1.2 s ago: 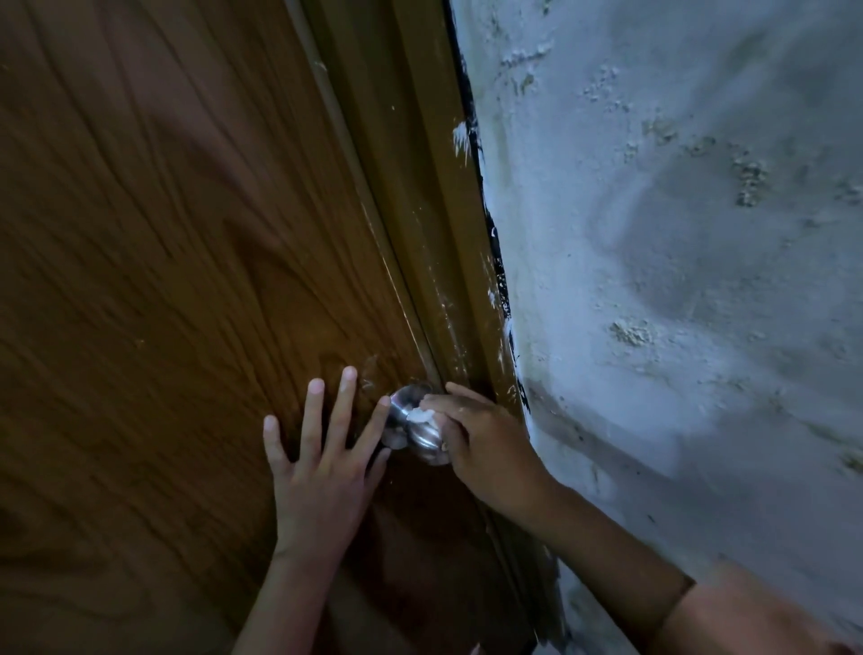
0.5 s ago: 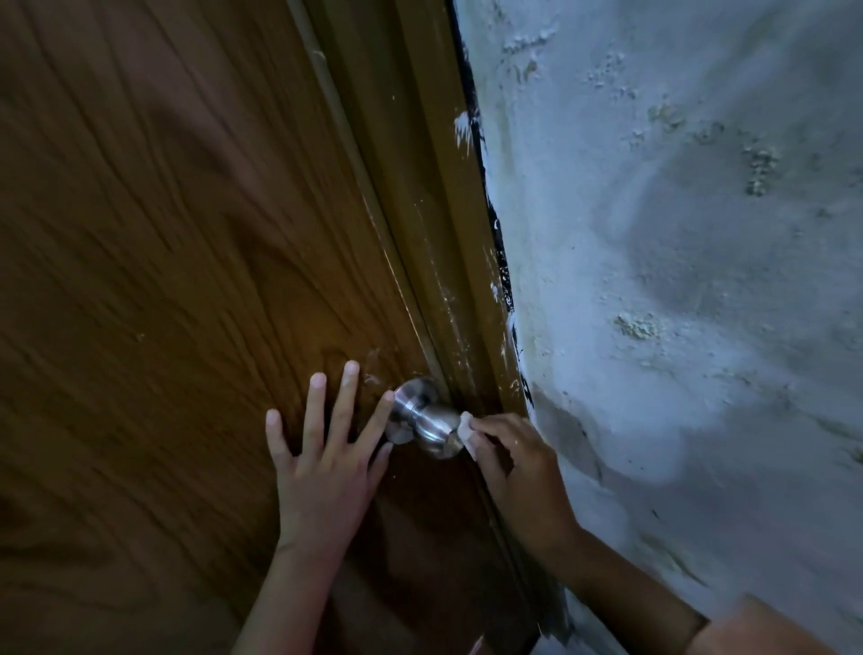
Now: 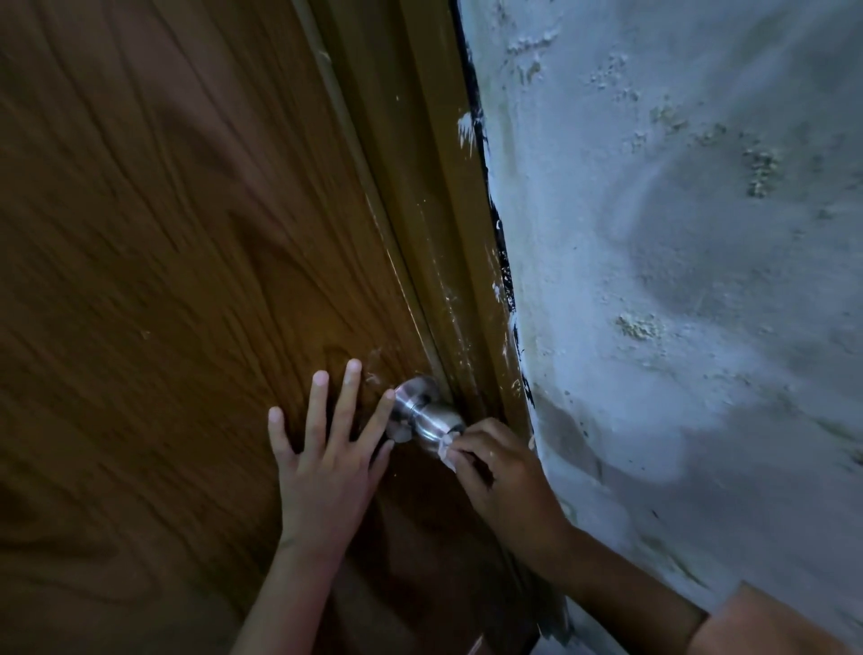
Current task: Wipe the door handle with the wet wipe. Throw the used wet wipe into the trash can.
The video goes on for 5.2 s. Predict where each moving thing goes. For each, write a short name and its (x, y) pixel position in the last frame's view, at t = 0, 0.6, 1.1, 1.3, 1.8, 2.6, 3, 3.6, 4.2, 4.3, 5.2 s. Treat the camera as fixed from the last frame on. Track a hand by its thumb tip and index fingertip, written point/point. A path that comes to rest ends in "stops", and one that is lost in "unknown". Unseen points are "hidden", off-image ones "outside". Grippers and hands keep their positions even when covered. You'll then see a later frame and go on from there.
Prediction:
small white wet wipe: (448, 450) (444, 447) (454, 443) (451, 455) (468, 423) (449, 399) (463, 408) (555, 563) outside outside outside
left hand: (388, 439)/(385, 382) (388, 442)/(383, 382) (388, 439)/(386, 383) (387, 441)/(386, 384) (389, 439)/(388, 384) (388, 439)/(387, 383) (375, 468)/(374, 397) (429, 632)/(397, 559) outside outside outside
right hand: (448, 450)/(447, 447) (448, 441)/(445, 441) (453, 435)/(450, 433) (449, 447)/(444, 444) (467, 416)/(456, 414) (460, 398)/(449, 396) (475, 397)/(463, 399) (563, 554)/(542, 514) outside outside outside

